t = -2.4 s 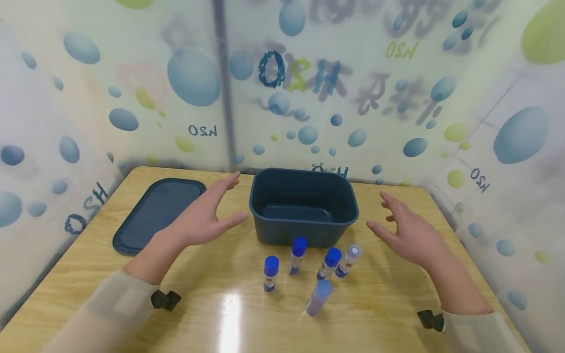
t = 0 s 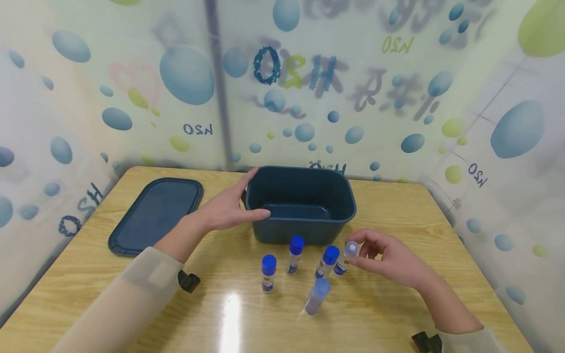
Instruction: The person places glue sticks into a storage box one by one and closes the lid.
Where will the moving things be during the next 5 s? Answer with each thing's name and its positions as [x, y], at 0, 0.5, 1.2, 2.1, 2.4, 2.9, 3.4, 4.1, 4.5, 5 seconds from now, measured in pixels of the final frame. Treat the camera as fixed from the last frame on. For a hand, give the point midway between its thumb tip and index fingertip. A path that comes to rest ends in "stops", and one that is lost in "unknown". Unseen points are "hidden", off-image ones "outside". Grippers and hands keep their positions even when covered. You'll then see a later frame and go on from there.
white glue stick with clear cap: [347, 258] [347, 257] [361, 244] [371, 202] [359, 192] [339, 186] [321, 183] [301, 180] [295, 176] [285, 178]
right hand: [345, 255] [344, 257] [359, 240] [370, 198] [358, 186] [335, 178] [318, 175] [298, 172] [292, 168] [281, 169]

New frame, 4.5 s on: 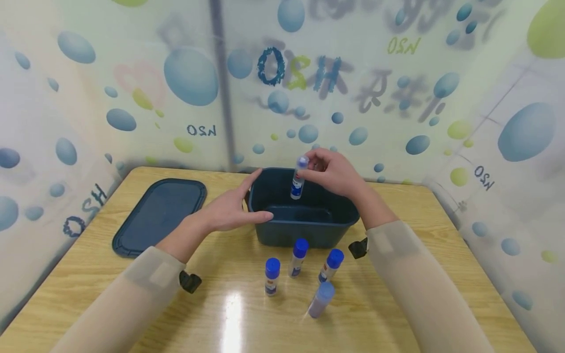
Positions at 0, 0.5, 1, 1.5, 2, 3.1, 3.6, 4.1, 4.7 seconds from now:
white glue stick with clear cap: [299, 178] [289, 180] [285, 187] [279, 196] stops
right hand: [296, 169] [285, 170] [281, 182] [275, 191] [273, 191] [274, 190] [278, 177] [288, 172] [314, 196]

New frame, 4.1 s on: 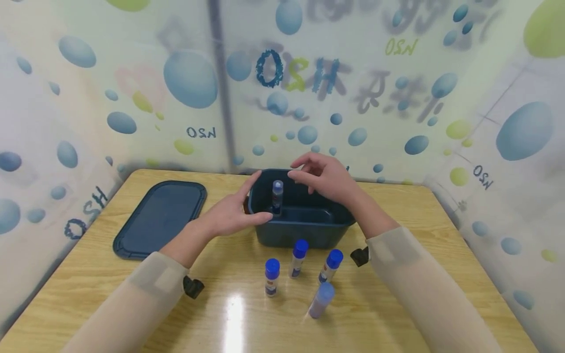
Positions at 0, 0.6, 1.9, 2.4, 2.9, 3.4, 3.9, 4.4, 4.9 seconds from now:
white glue stick with dark blue cap: [330, 267] [330, 267] [330, 267] [330, 267] [331, 266] [332, 264] [340, 255] [349, 232] [346, 203]
right hand: [287, 172] [313, 197] [334, 253] [330, 263] [329, 265] [331, 264] [340, 254] [350, 230] [349, 199]

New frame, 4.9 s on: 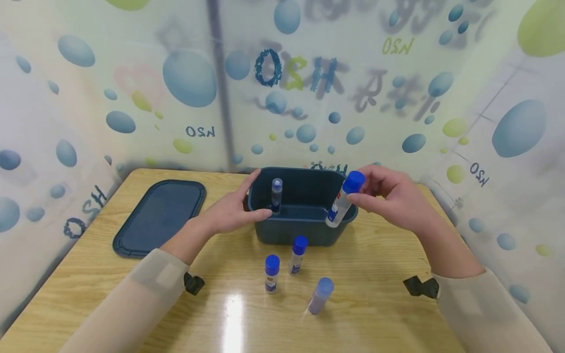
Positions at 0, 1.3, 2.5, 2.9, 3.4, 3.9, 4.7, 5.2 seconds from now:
white glue stick with dark blue cap: [344, 199] [306, 183] [299, 192] [299, 195] stops
right hand: [348, 195] [303, 177] [295, 185] [296, 186] [295, 190] [293, 191] [292, 187] [296, 169]

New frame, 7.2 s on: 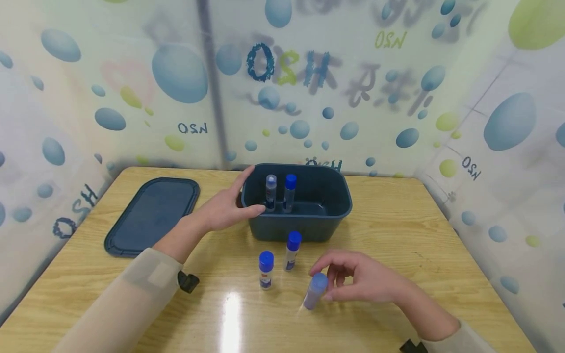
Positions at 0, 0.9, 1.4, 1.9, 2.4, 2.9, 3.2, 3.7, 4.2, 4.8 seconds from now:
lavender glue stick with light blue cap: [315, 291] [316, 291] [321, 282] [333, 255] [338, 219] [335, 184] [329, 177] [319, 178] [313, 177] [311, 183]
right hand: [314, 283] [314, 285] [320, 276] [336, 249] [341, 211] [336, 175] [330, 166] [317, 168] [311, 169] [309, 175]

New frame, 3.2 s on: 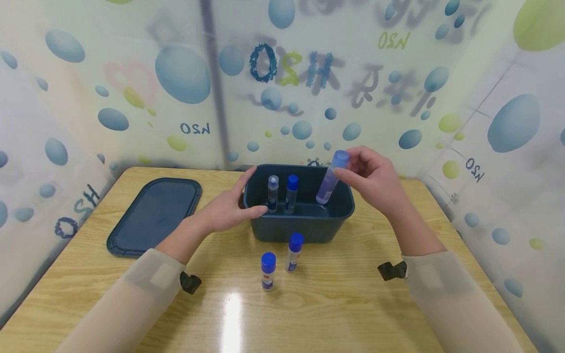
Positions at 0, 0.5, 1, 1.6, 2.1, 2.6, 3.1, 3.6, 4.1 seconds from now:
lavender glue stick with light blue cap: [332, 177] [321, 179] [315, 178] [314, 184] [311, 188] [309, 192] stops
right hand: [333, 167] [319, 169] [314, 169] [311, 176] [309, 180] [307, 185] [306, 187] [306, 185] [307, 180]

